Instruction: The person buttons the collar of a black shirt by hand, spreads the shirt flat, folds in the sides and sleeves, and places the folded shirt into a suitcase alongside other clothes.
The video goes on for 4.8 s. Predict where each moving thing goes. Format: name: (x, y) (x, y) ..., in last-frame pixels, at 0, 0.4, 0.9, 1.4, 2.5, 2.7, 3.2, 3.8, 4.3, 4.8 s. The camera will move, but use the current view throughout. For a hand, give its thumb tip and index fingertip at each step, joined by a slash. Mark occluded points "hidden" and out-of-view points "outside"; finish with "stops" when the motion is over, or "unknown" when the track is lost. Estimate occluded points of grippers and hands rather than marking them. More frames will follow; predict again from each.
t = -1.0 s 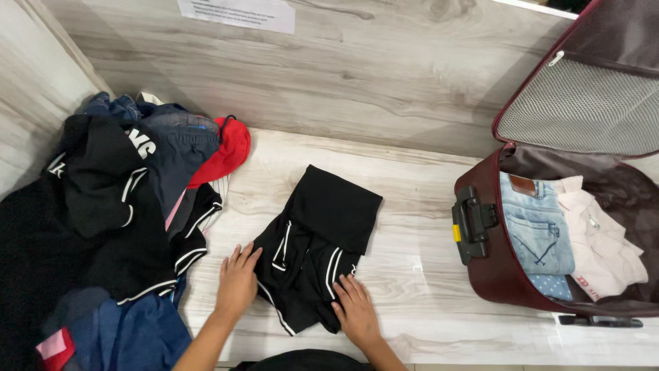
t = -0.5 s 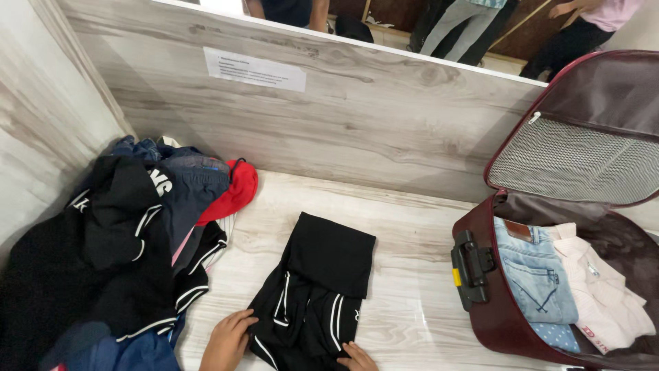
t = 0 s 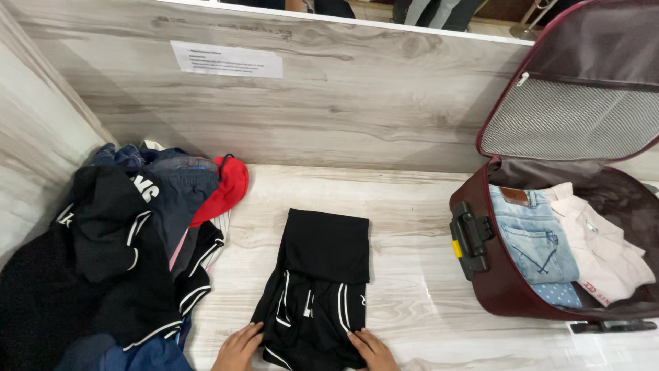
black polo shirt with white trim: (317, 292) (317, 289) (315, 291) (315, 290) (323, 264) (323, 274) (315, 314) (312, 317) (315, 320) (353, 325)
left hand: (253, 349)/(263, 331) (253, 341)/(269, 321) (261, 351)/(260, 329) (250, 343)/(259, 327) (277, 266)/(273, 259) (280, 282)/(270, 266) (263, 307)/(254, 293) (261, 303)/(253, 288) (262, 322)/(251, 312) (313, 331)/(303, 314)
right hand: (353, 369)/(346, 331) (352, 350)/(343, 333) (353, 339)/(346, 332) (352, 340)/(346, 334) (367, 275)/(368, 272) (361, 293)/(362, 285) (371, 313)/(374, 308) (354, 299)/(360, 287) (364, 319)/(365, 318) (394, 339)/(394, 316)

